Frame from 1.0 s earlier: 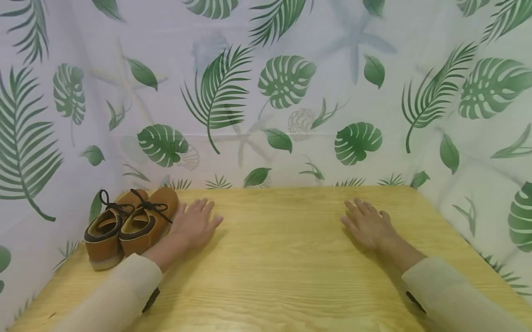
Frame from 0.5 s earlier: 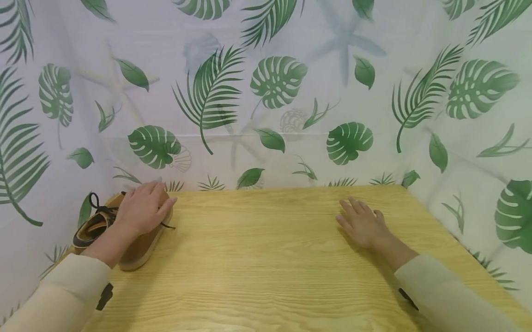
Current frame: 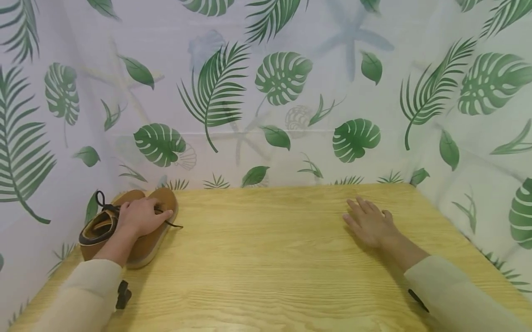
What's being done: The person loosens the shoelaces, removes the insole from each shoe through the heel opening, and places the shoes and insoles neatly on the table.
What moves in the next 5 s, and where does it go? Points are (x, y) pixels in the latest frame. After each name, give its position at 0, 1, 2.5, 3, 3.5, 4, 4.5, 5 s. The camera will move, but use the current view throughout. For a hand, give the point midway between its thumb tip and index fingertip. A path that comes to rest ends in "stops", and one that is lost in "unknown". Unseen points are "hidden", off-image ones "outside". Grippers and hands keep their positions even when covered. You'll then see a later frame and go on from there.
brown shoe with black laces: (150, 229) (153, 223) (183, 226) (191, 225) (198, 225) (205, 224) (210, 224) (213, 223)
left hand: (184, 203) (188, 203) (215, 210) (221, 210) (227, 210) (233, 210) (237, 210) (242, 210)
right hand: (347, 203) (340, 199) (334, 198) (328, 198) unknown

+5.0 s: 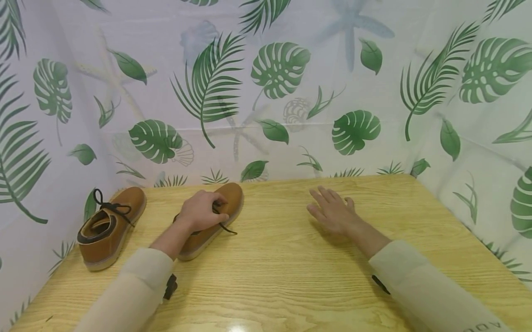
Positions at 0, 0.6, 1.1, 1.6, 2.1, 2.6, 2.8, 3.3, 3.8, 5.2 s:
brown shoe with black laces: (209, 221) (213, 222) (216, 222) (218, 221) (218, 221) (218, 222) (218, 222) (218, 222) (219, 221) (243, 235)
left hand: (239, 205) (243, 206) (246, 207) (248, 207) (248, 207) (248, 207) (248, 207) (247, 207) (248, 207) (266, 202)

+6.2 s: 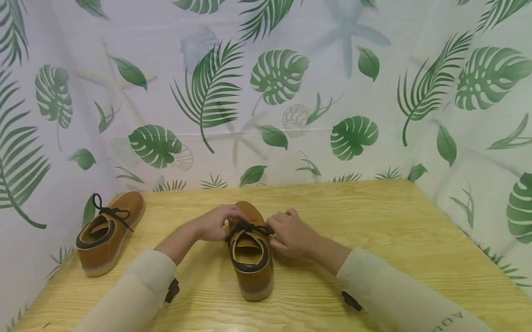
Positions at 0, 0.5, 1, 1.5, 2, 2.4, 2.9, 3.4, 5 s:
brown shoe with black laces: (251, 250) (268, 249) (275, 247) (277, 247) stops
left hand: (247, 221) (258, 231) (268, 228) (273, 229) stops
right hand: (278, 228) (292, 219) (298, 217) (300, 219) stops

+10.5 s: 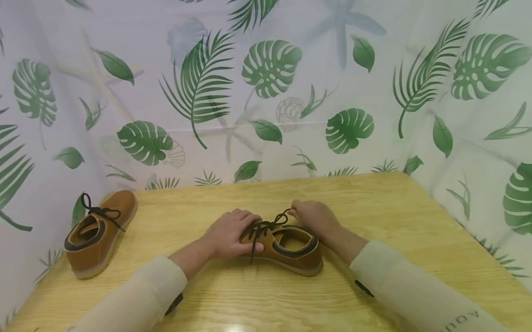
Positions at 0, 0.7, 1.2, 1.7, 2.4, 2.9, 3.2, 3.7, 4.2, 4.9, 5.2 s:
right hand: (298, 209) (296, 210) (299, 211) (301, 213) (304, 218) (304, 219) (304, 219) (306, 219) (292, 210) (296, 214) (297, 214)

